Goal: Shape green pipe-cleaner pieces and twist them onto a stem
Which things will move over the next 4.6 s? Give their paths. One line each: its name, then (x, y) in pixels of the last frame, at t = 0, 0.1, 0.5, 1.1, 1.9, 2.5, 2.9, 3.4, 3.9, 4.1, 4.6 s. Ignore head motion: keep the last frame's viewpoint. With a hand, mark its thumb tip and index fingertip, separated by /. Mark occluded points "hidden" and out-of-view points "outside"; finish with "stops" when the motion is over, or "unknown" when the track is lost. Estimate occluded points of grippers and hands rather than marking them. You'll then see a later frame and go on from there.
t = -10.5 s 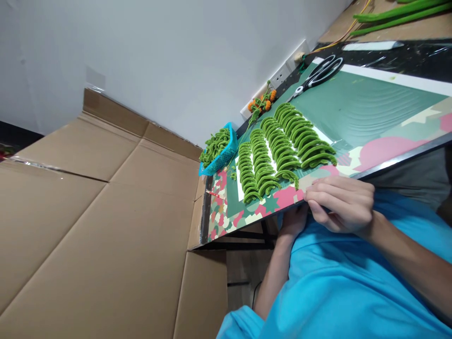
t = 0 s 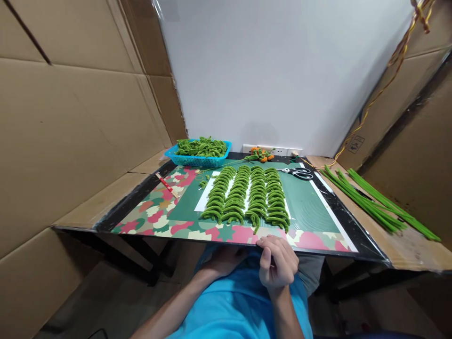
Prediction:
long green pipe cleaner: hidden hidden (250, 284) (249, 247) (268, 211) (282, 188) (269, 135) (249, 156) (244, 169) stops
left hand: (248, 249)/(251, 241) (248, 252)/(251, 245) (260, 265)/(245, 277) (257, 210)/(260, 217) (255, 205)/(252, 210) (282, 197)/(276, 209) (266, 141)/(266, 159) (240, 159)/(231, 173) (235, 170)/(223, 184) (232, 168)/(233, 179) (224, 158)/(221, 174)
right hand: (267, 249)/(258, 246) (266, 249)/(258, 246) (274, 248)/(262, 248) (250, 240)/(249, 248) (291, 226)/(279, 220) (286, 180)/(283, 178) (263, 130)/(263, 129) (260, 164)/(256, 158) (252, 174)/(250, 173) (253, 173)/(250, 172) (260, 170)/(258, 172)

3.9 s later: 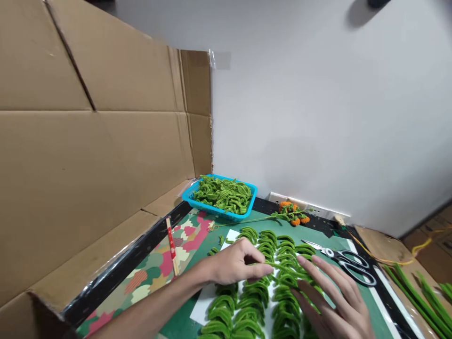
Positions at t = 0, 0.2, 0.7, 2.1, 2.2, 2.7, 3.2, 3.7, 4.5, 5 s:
long green pipe cleaner: (288, 269) (283, 266) (285, 261) (278, 271) (279, 269) (273, 273) (279, 271) (281, 261) (280, 263) (284, 262)
left hand: (274, 272)/(253, 283) (270, 264)/(266, 273) (260, 241)/(252, 260) (271, 248)/(268, 246) (268, 239)/(262, 247) (266, 245)/(266, 242) (267, 241)/(262, 252) (267, 236)/(260, 249) (271, 238)/(269, 243) (269, 243)/(265, 249)
right hand: (302, 289)/(299, 286) (301, 281)/(297, 277) (311, 273)/(308, 273) (288, 294)/(303, 319) (287, 295)/(301, 320) (281, 296)/(302, 317) (285, 292)/(304, 312) (290, 281)/(307, 302) (279, 293)/(291, 292) (290, 290)/(296, 287)

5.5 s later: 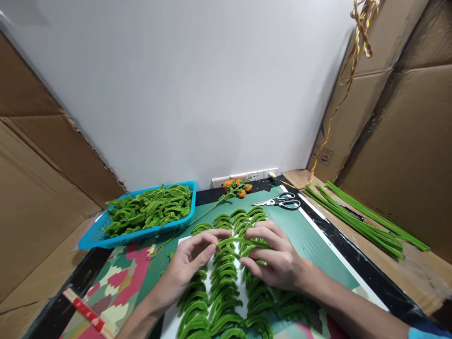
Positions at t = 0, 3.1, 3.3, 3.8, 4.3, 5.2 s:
long green pipe cleaner: (234, 241) (233, 253) (234, 247) (237, 249) (235, 241) (233, 232)
left hand: (217, 245)/(219, 252) (218, 262)/(214, 242) (213, 256)/(205, 241) (214, 246)/(209, 242) (212, 242)/(208, 240) (219, 240)/(213, 246)

